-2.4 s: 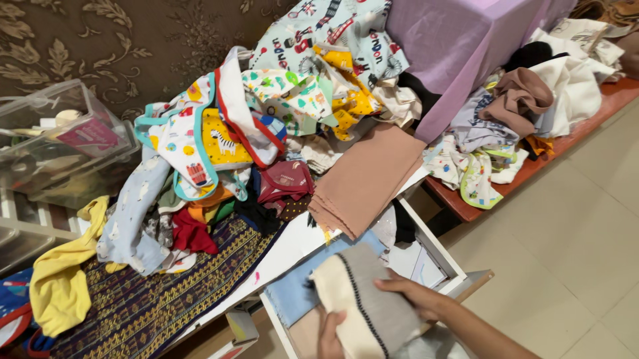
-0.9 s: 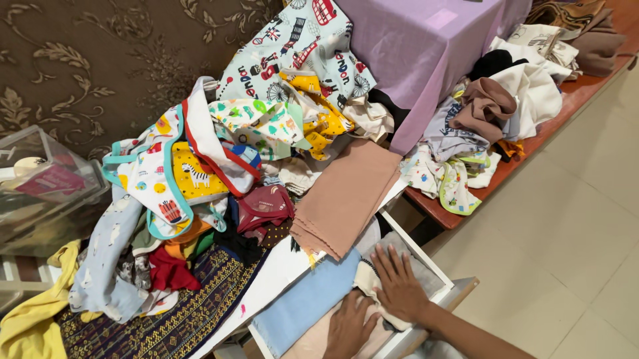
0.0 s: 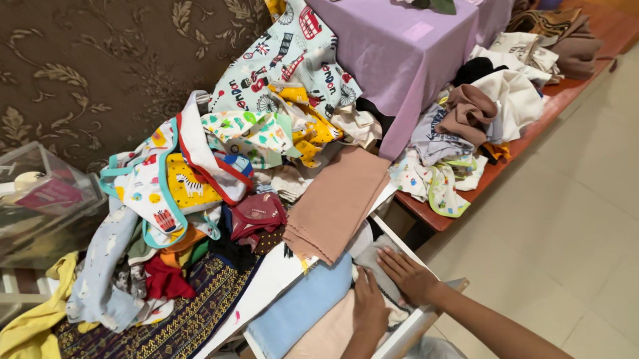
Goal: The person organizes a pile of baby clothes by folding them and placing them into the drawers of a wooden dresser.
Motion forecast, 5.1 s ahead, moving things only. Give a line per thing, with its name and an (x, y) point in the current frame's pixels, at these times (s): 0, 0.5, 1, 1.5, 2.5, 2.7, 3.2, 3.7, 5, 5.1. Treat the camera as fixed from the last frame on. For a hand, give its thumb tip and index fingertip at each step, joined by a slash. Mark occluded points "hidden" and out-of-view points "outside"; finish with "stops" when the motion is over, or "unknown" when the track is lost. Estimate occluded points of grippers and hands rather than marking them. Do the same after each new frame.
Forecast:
grey and cream folded cloth: (385, 273) (388, 293) (388, 293) hidden hidden hidden hidden hidden hidden hidden
dusty pink folded cloth: (336, 202) (336, 202) (344, 245) (407, 258) (388, 278) (383, 276) (386, 271) (390, 271) hidden hidden
white drawer with wooden front: (349, 304) (349, 304) (349, 304) (349, 304) (349, 304) (349, 304) (349, 304) (349, 304) (328, 275) (325, 273)
left hand: (392, 312)/(368, 275) (333, 248)/(339, 251) (336, 297)/(327, 292) (396, 311)/(374, 272) (371, 287)/(358, 280) (373, 295)/(352, 279) (383, 355)/(356, 313) (361, 330)/(364, 306) (317, 286)/(299, 267) (315, 285)/(297, 269)
right hand: (399, 303)/(381, 258) (367, 240)/(365, 234) (368, 236)/(366, 233) (431, 247)/(427, 245) (412, 287)/(397, 273) (376, 295)/(366, 263) (399, 336)/(372, 304) (434, 332)/(376, 305) (353, 253)/(341, 235) (354, 253)/(340, 236)

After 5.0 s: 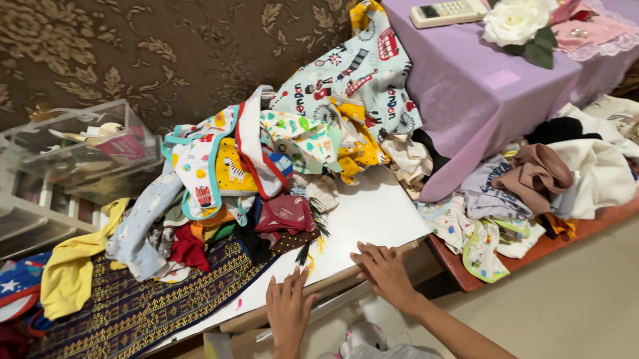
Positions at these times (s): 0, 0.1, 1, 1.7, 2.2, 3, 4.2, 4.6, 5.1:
white drawer with wooden front: (329, 287) (327, 285) (258, 306) stops
light blue penguin baby shirt: (142, 227) (142, 227) (142, 227) (119, 235) (115, 253) outside outside (57, 347) (85, 337)
left hand: (316, 295)/(303, 270) (313, 293)/(301, 272) (221, 267)/(210, 249) (183, 257)/(182, 247) (132, 236)/(128, 235) (34, 253)/(37, 222) outside outside (84, 323)/(80, 320)
right hand: (359, 274)/(353, 253) (361, 275)/(352, 254) (275, 264)/(268, 242) (191, 214)/(201, 217) (167, 223)/(162, 221) (141, 230)/(152, 189) (181, 323)/(180, 311) (205, 310)/(214, 299) (201, 263)/(211, 239)

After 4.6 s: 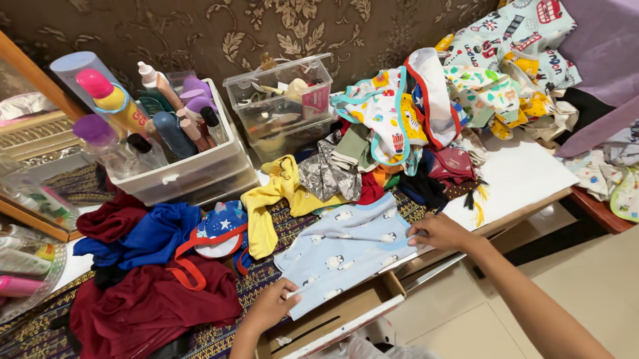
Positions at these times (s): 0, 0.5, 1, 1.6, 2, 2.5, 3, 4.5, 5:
light blue penguin baby shirt: (344, 254) (347, 252) (351, 254) (352, 258) (353, 256) (356, 250) (354, 247) (355, 249) (386, 236)
left hand: (299, 298)/(295, 292) (285, 259)/(270, 260) (292, 264)/(282, 259) (273, 276)/(282, 269) (289, 259)/(280, 254) (286, 259)/(277, 245) (326, 274)/(316, 273) (305, 285)/(301, 261) (347, 267)/(329, 220)
right hand: (411, 243)/(411, 236) (389, 206)/(392, 186) (397, 199)/(397, 196) (406, 208)/(406, 208) (400, 203)/(397, 198) (408, 192)/(406, 189) (421, 239)/(419, 233) (318, 302)/(316, 275) (338, 253)/(339, 241)

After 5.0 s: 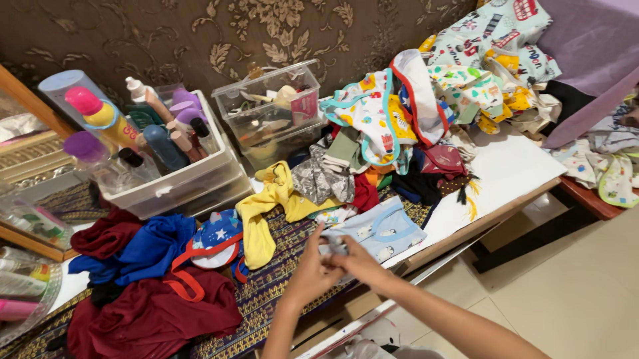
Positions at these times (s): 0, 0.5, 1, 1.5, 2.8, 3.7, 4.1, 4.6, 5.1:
light blue penguin baby shirt: (375, 236) (384, 230) (380, 228) (383, 231) (352, 232) (324, 297) (333, 321) outside outside
brown drawer with white front: (329, 317) (329, 317) (329, 317) (329, 317) (329, 317) outside outside outside outside
left hand: (340, 270)/(320, 225) (373, 236)/(373, 221) (389, 250)/(385, 221) (384, 250)/(359, 219) (370, 253)/(360, 243) (325, 355)/(322, 352) outside outside outside
right hand: (330, 257)/(332, 245) (398, 213)/(396, 214) (402, 217)/(406, 205) (394, 222)/(397, 212) (376, 207)/(359, 231) (336, 284)/(322, 291) (345, 307)/(329, 311) outside outside

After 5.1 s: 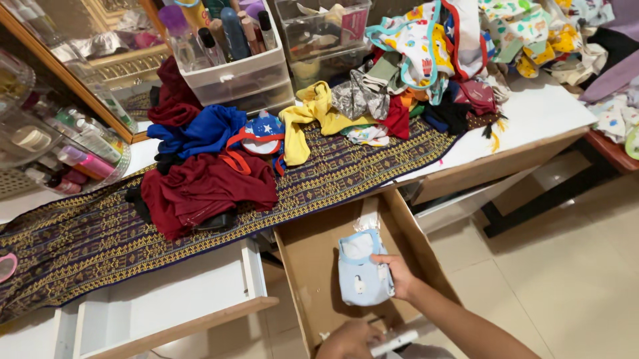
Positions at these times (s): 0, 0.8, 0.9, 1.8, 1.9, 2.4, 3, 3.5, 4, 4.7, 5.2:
light blue penguin baby shirt: (364, 267) (316, 245) (315, 246) (313, 229) (314, 227) hidden hidden hidden hidden hidden hidden
brown drawer with white front: (361, 279) (372, 217) stops
grey patterned baby onesie: (359, 98) (359, 98) (359, 98) (359, 98) (359, 98) (359, 98) (359, 98) (366, 95) (364, 124) (363, 162) (362, 177)
left hand: (368, 358)/(380, 340) (369, 317)/(363, 306) (355, 302)/(343, 283) (342, 268)/(328, 244) (345, 261)/(334, 242) (347, 211)/(345, 209) (359, 140)/(358, 125) (376, 105)/(368, 102) (380, 148)/(378, 135) (360, 180)/(367, 155) (361, 183)/(341, 158)
right hand: (373, 256)/(360, 260) (341, 253)/(336, 232) (341, 256)/(330, 236) (343, 244)/(334, 227) (349, 246)/(339, 230) (359, 210)/(352, 199) (388, 142)/(386, 125) (397, 109)/(399, 93) (385, 117)/(391, 102) (380, 131)/(360, 109) (378, 134)/(374, 123)

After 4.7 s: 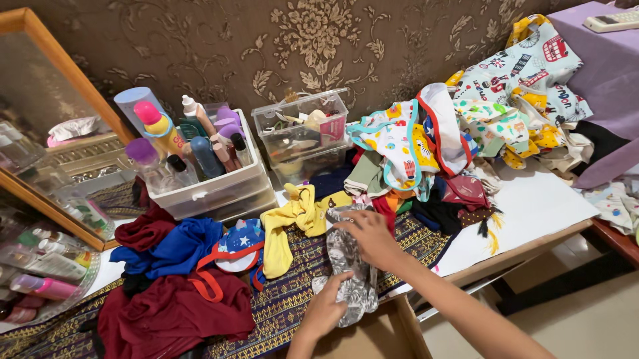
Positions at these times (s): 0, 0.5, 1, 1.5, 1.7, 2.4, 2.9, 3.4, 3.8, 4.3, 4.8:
grey patterned baby onesie: (349, 267) (350, 284) (325, 228) (355, 266) (355, 269) (351, 277) (351, 278) (358, 286) (364, 282) stops
left hand: (343, 306)/(350, 273) (345, 310)/(323, 275) (281, 238)/(278, 228) (297, 317)/(313, 305) (294, 325)/(309, 313) (301, 251)/(300, 233) (304, 267)/(300, 245) (300, 282)/(302, 274) (294, 314)/(300, 304) (296, 314)/(298, 307) (317, 296)/(312, 289)
right hand: (361, 246)/(338, 227) (360, 251)/(354, 240) (397, 188)/(392, 174) (433, 271)/(427, 262) (438, 276)/(431, 267) (396, 239)/(392, 219) (390, 243)/(388, 224) (402, 240)/(399, 231) (417, 239)/(410, 235) (432, 244)/(424, 238) (425, 233)/(436, 237)

